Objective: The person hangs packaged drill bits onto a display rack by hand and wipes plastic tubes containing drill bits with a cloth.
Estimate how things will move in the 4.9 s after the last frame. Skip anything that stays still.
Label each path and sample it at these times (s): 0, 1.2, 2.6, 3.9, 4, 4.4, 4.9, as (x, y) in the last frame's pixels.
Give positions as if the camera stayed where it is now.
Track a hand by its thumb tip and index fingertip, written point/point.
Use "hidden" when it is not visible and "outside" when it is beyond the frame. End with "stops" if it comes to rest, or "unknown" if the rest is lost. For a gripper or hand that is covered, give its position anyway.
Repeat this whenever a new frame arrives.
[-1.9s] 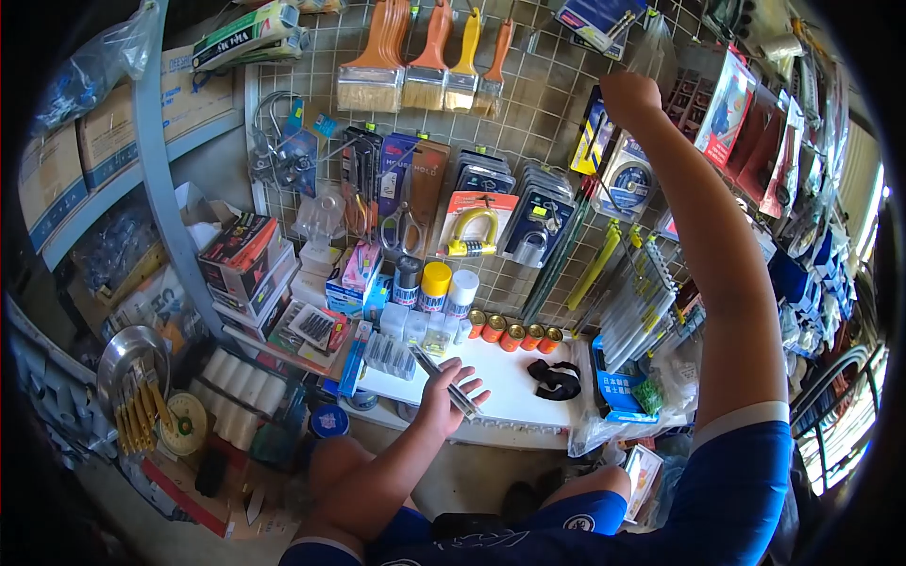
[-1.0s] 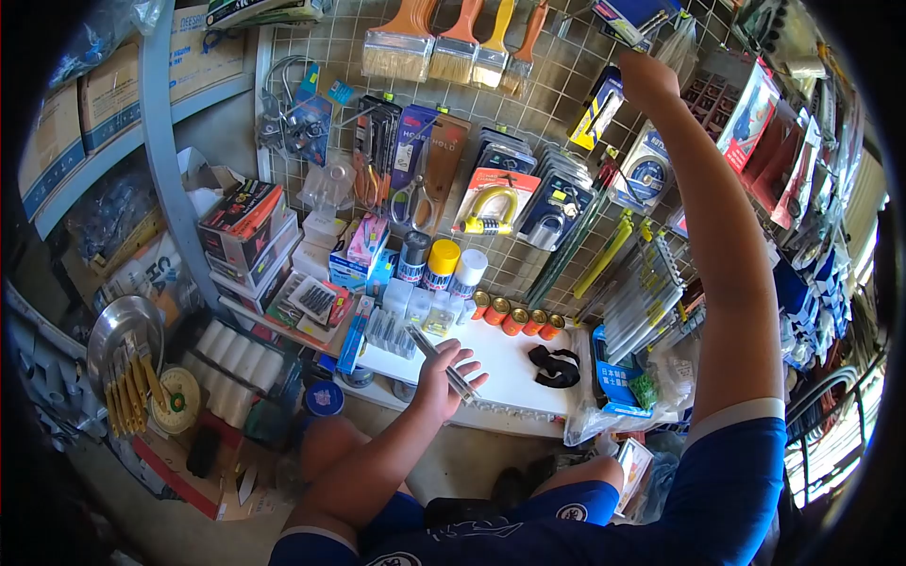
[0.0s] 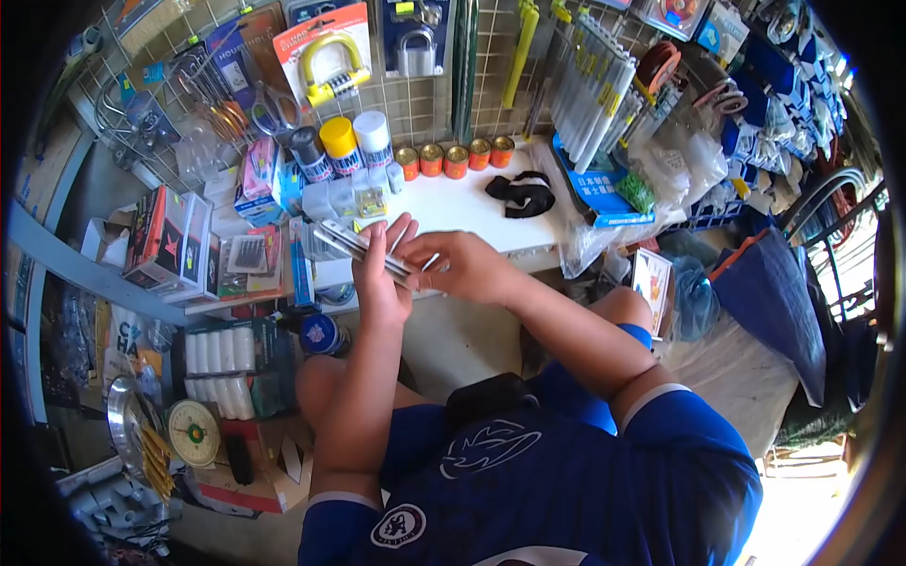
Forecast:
blue and yellow drill bit package: (368, 249) outside (386, 62) (357, 207) (363, 136) outside outside
blue and yellow drill bit package: (361, 256) (380, 253) (358, 250) (367, 228) hidden hidden hidden
left hand: (375, 229)/(385, 224) (350, 225)/(381, 222) (348, 225)/(354, 219) (345, 227)/(341, 206) (335, 230)/(337, 211) (364, 224)/(369, 214) (361, 230)/(368, 221)
right hand: (414, 285)/(407, 261) outside (430, 99)/(408, 86) (391, 233)/(381, 215) (395, 176)/(387, 151) outside outside

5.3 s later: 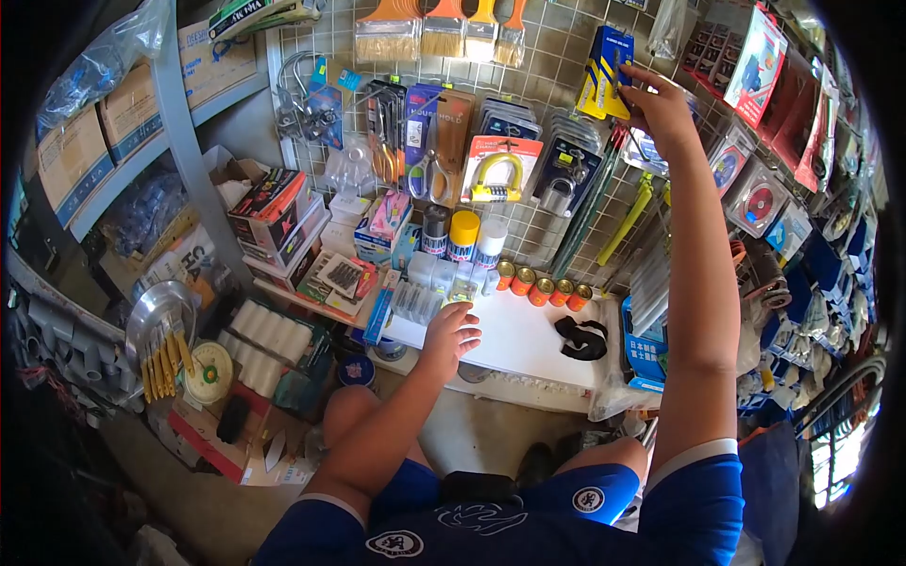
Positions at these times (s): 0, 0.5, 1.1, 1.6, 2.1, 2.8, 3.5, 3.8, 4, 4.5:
black cloth with white trim: (580, 337) (580, 337) (580, 337) (580, 337) (580, 337) (580, 337) (580, 337) (580, 337) (580, 333) (547, 341)
left hand: (464, 311)/(469, 306) (462, 311)/(469, 309) (484, 332)/(491, 331) (498, 339)/(501, 338) (489, 331)/(493, 329) (217, 387)/(209, 374) (319, 380)/(315, 367) (456, 311)/(474, 308) (450, 281)/(489, 283) (504, 302)/(512, 304)
right hand: (622, 87)/(620, 71) (819, 235)/(831, 182) (847, 388)/(871, 347) unknown

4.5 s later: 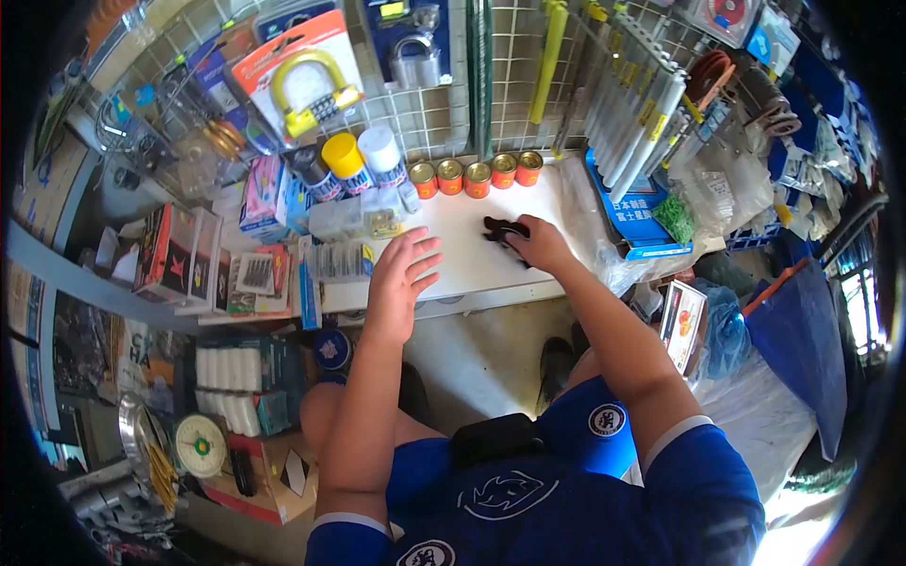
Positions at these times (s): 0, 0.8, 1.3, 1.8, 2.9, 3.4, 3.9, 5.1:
black cloth with white trim: (507, 238) (405, 410) (409, 352) (378, 424) (410, 434) (420, 389) (403, 396) (457, 263)
left hand: (404, 239)/(424, 230) (407, 245)/(426, 242) (373, 258)/(387, 256) (366, 275)/(376, 269) (372, 272)/(381, 265) (406, 274)/(411, 276) (402, 277)/(411, 274) (436, 249)/(446, 238)
right hand: (509, 238)/(517, 229) (390, 483)/(377, 461) (395, 346)/(402, 319) (387, 450)/(378, 429) (396, 435)/(395, 414) (404, 393)/(406, 360) (423, 402)/(403, 379) (534, 168)/(525, 157)

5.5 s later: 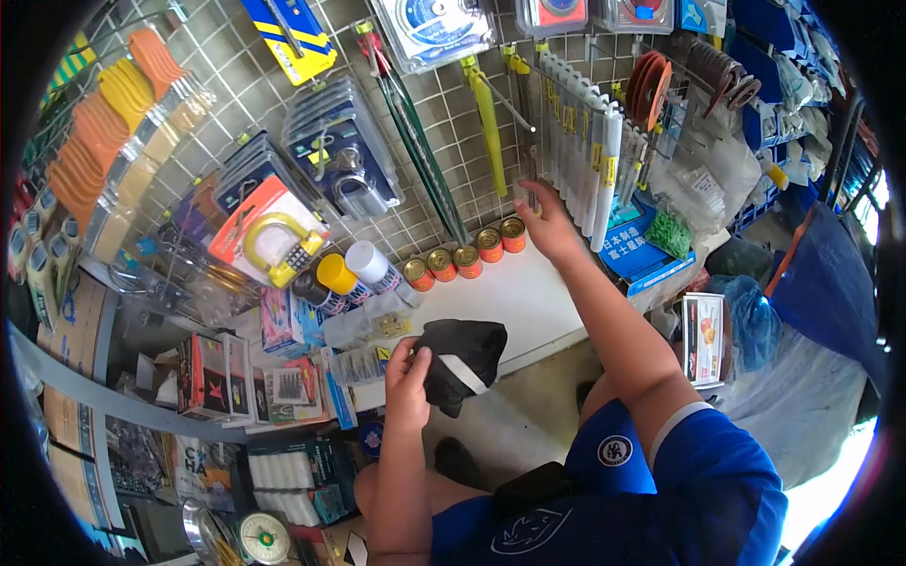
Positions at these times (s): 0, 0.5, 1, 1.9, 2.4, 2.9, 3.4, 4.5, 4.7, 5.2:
black cloth with white trim: (459, 362) (454, 369) (494, 397) (427, 416) (425, 414) (428, 426) (496, 429) (443, 406) (443, 411) (478, 420)
clear plastic drill bit tube with yellow label: hidden hidden hidden (645, 172) (666, 192) (548, 334) (488, 371) (435, 339) (423, 347) (497, 354)
left hand: (423, 349)/(427, 340) (431, 357)/(418, 349) (454, 391)/(456, 372) (377, 419)/(379, 378) (402, 420)/(376, 389) (419, 389)/(410, 388) (507, 380)/(500, 391) (441, 388)/(444, 377) (438, 398)/(437, 384) (483, 404)/(486, 390)
right hand: (516, 204)/(525, 183) (653, 204)/(646, 217) (632, 189)/(648, 179) (640, 183)/(643, 180) (664, 194)/(656, 189) (549, 333)/(546, 284) (486, 364)/(483, 359) (615, 458)/(640, 402) (601, 458)/(626, 405) (494, 348)/(490, 331)

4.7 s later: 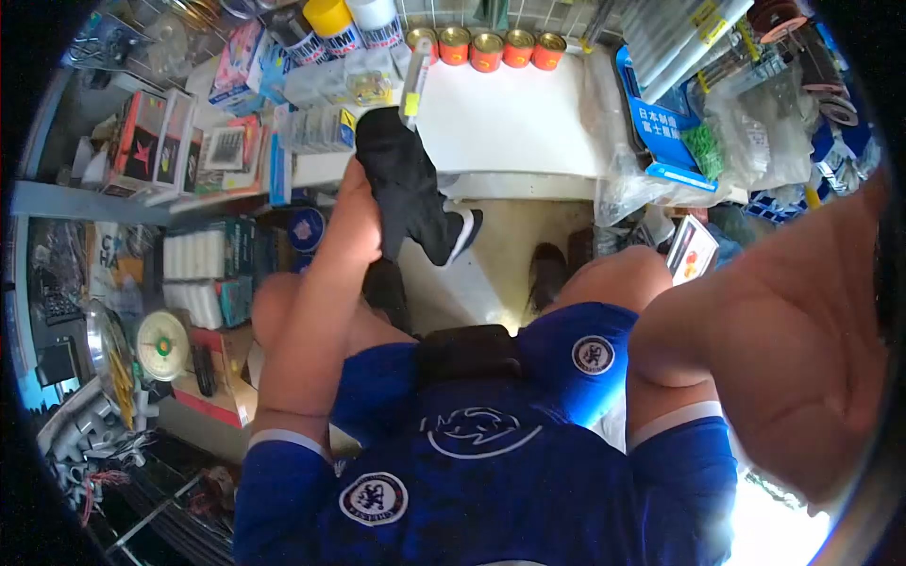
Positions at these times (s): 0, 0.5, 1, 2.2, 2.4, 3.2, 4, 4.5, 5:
black cloth with white trim: (408, 184) (448, 215) (460, 193) (404, 171) (376, 147) (406, 153) (392, 147) (410, 142) (420, 138)
clear plastic drill bit tube with yellow label: (415, 88) (510, 131) (508, 126) (392, 171) (387, 164) (435, 174) (566, 108) (579, 118) (579, 118)
left hand: (408, 163)/(414, 144) (463, 194)/(472, 180) (465, 165)/(479, 166) (342, 101)/(388, 116) (338, 118)/(364, 110) (370, 144)/(387, 122) (367, 129)/(391, 116) (379, 126)/(404, 114) (374, 127)/(406, 111)

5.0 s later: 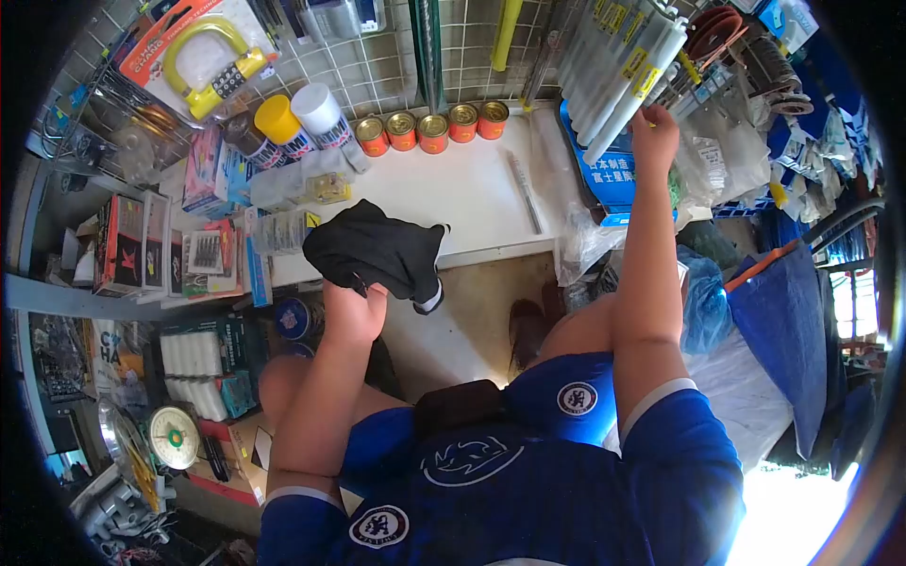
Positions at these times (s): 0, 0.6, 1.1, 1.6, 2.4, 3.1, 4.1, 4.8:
black cloth with white trim: (377, 252) (363, 284) (365, 291) (371, 289) (444, 341) (413, 335) (402, 311) (407, 303)
clear plastic drill bit tube: (662, 93) (662, 101) (666, 112) (708, 161) (465, 243) (446, 236) stops
left hand: (334, 249)/(360, 226) (319, 276)/(347, 247) (320, 280)/(344, 252) (323, 291)/(348, 258) (423, 289)/(439, 277) (394, 300)/(398, 277) (380, 291)/(392, 282) (402, 293)/(398, 287)
right hand: (633, 106)/(644, 112) (647, 121)/(652, 128) (642, 120)/(647, 113) (692, 167)/(690, 162) (483, 205)/(471, 189) (445, 219)/(449, 214) (484, 206)/(474, 194) (476, 204)/(472, 207)

